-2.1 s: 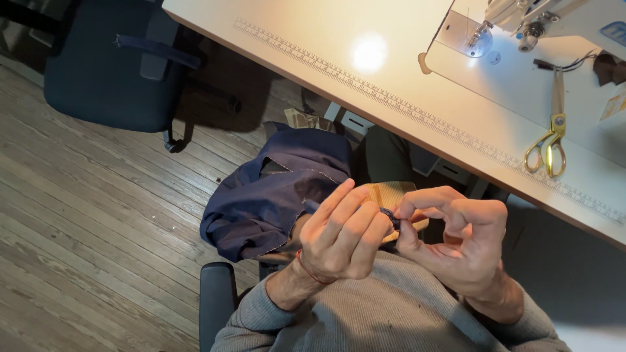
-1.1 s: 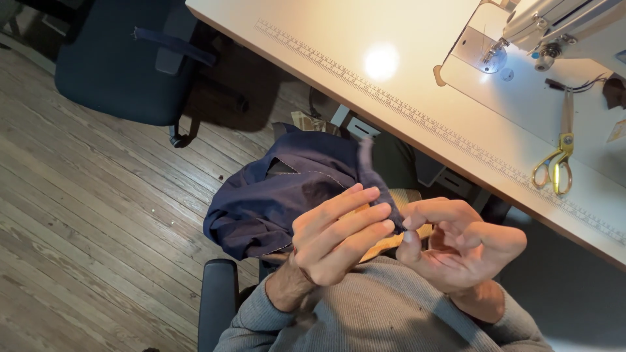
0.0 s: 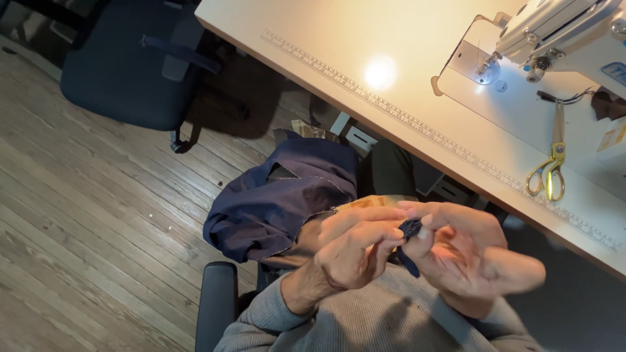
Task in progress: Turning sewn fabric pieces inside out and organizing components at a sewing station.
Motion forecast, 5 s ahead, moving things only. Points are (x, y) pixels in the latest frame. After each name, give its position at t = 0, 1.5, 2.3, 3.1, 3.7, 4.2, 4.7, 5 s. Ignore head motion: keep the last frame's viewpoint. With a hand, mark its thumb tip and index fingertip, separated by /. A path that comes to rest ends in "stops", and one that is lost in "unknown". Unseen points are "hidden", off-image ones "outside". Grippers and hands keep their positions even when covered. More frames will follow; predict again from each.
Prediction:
navy fabric strip: (408, 240) (408, 260) (389, 213) (401, 234) (378, 221) (394, 222) (398, 228) (390, 238)
left hand: (399, 232)/(389, 225) (401, 236)/(389, 234) (382, 226)/(379, 216) (399, 227)/(391, 216) (387, 229)/(379, 197) (392, 257)/(378, 215) (390, 242)/(376, 194) (393, 236)/(377, 191)
right hand: (400, 225)/(456, 229) (397, 253)/(426, 244) (398, 224)/(410, 209) (412, 217)/(429, 207) (402, 224)/(410, 204) (398, 232)/(398, 222) (397, 217)/(395, 210) (388, 212)/(388, 206)

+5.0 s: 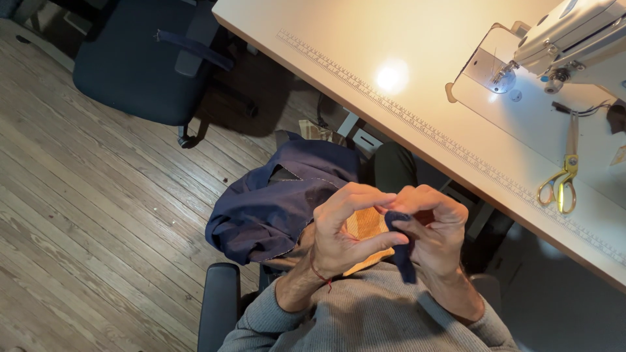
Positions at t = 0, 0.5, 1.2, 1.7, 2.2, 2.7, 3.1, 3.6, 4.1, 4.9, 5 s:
navy fabric strip: (400, 244) (394, 215) (382, 222) (386, 225) (395, 219) (367, 181) (388, 183) (405, 176) (373, 175) (368, 178) (382, 198)
left hand: (403, 243)/(389, 196) (387, 218)/(385, 202) (385, 232)/(382, 216) (387, 229)/(385, 220) (389, 223)/(386, 209) (390, 214)/(379, 202) (374, 198)/(367, 192) (383, 207)/(377, 198) (379, 204)/(370, 199) (385, 209)/(373, 206) (387, 210)/(376, 208)
right hand: (398, 217)/(399, 211) (399, 220)/(401, 208) (396, 230)/(397, 217) (406, 225)/(393, 218) (408, 218)/(412, 207) (398, 206)/(400, 206) (409, 199)/(404, 199) (392, 208)/(393, 208) (389, 202)/(399, 197) stops

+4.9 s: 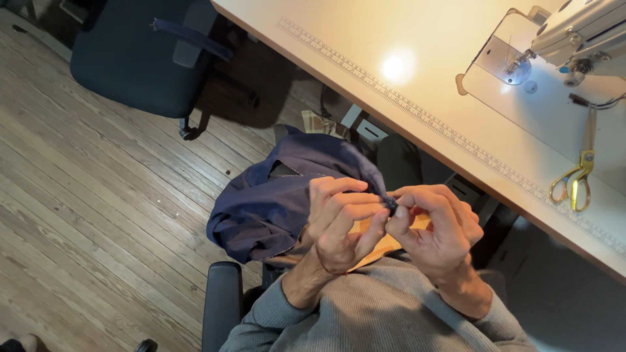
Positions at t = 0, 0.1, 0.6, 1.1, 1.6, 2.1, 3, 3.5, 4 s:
navy fabric strip: (373, 178) (386, 200) (386, 216) (379, 202) (385, 209) (377, 210) (380, 217) (384, 215) (376, 213)
left hand: (390, 211)/(378, 208) (391, 212)/(380, 210) (391, 223)/(384, 212) (372, 198)/(366, 189) (381, 211)/(377, 199) (373, 214)/(370, 200) (370, 216)/(374, 210) (376, 224)/(376, 212) (375, 216)/(373, 207)
right hand: (394, 199)/(408, 196) (396, 201)/(409, 198) (404, 206)/(406, 202) (384, 209)/(389, 194) (389, 213)/(393, 199) (382, 217)/(383, 206) (387, 217)/(385, 202) (391, 222)/(386, 206) (393, 219)/(385, 210)

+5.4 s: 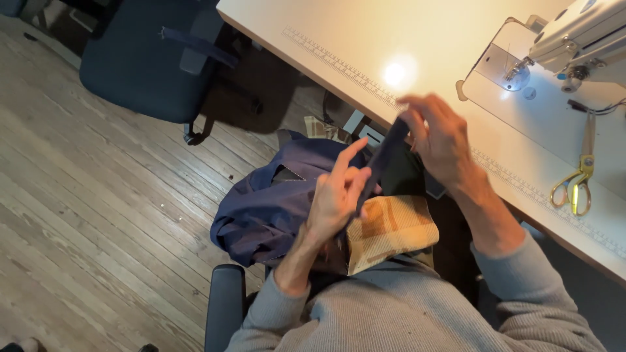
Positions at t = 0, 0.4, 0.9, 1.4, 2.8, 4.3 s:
navy fabric strip: (379, 166) (375, 48) (375, 35) (364, 38) (374, 52) (387, 34)
left hand: (368, 174)/(365, 139) (350, 40)/(341, 11) (390, 89)/(385, 34) (339, 93)/(330, 42) (374, 40)/(374, 18) (384, 45)/(377, 17)
right hand: (408, 111)/(405, 102) (429, 17)/(441, 7) (386, 72)/(404, 26) (380, 83)/(395, 34) (384, 37)/(370, 45) (394, 33)/(396, 21)

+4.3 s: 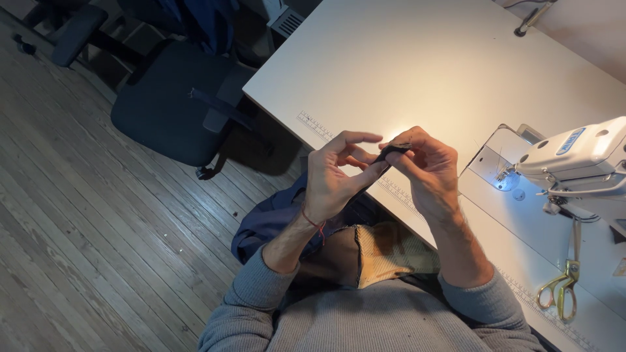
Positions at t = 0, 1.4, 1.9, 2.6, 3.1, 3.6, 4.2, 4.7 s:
navy fabric strip: (386, 156) (391, 174) (384, 156) (381, 160) (377, 123) (379, 121) (381, 124) (390, 118)
navy fabric strip: (224, 108) (224, 108) (224, 108) (224, 108) (224, 108) (224, 108) (224, 108) (194, 97)
left hand: (383, 166)/(378, 141) (395, 164)/(383, 120) (401, 192)/(399, 150) (385, 226)/(389, 166) (366, 192)/(375, 132) (344, 214)/(361, 157) (230, 119)/(230, 118) (207, 100)/(203, 101)
right hand: (393, 155)/(395, 147) (413, 130)/(421, 108) (406, 115)/(412, 101) (388, 163)/(385, 127) (383, 116)/(387, 85) (374, 116)/(370, 90) (399, 109)/(403, 80) (374, 179)/(375, 147)

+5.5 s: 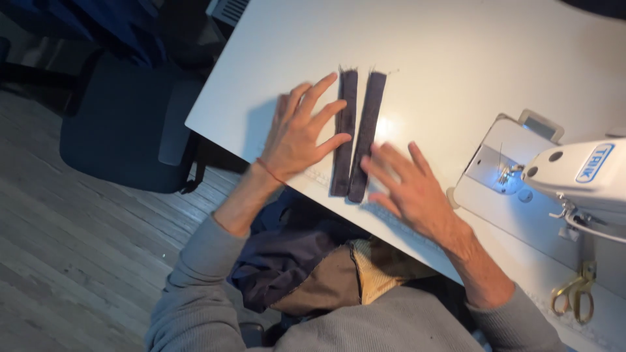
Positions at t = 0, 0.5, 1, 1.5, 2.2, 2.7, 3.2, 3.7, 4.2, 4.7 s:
navy fabric strip: (367, 137) (364, 137) (362, 133) (359, 138) (360, 131) (352, 116) stops
navy fabric strip: (345, 133) (345, 134) (344, 131) (342, 134) (342, 130) (334, 117) stops
navy garment with yellow plaid pocket: (313, 254) (313, 254) (313, 254) (313, 254) (313, 254) (313, 254) (303, 262) (302, 299) (302, 322) (306, 307)
left hand: (349, 143)/(342, 108) (341, 187)/(350, 113) (353, 170)/(362, 96) (356, 158)/(363, 91) (354, 160)/(360, 91) (326, 161)/(321, 113) (343, 309)/(328, 287) (324, 347)/(331, 332) outside outside
right hand: (368, 204)/(361, 166) (351, 186)/(366, 124) (356, 147)/(373, 85) (354, 135)/(371, 80) (352, 156)/(373, 81) (382, 215)/(395, 128) (412, 298)/(426, 283) (435, 314)/(449, 309) outside/(450, 345) outside/(420, 334)

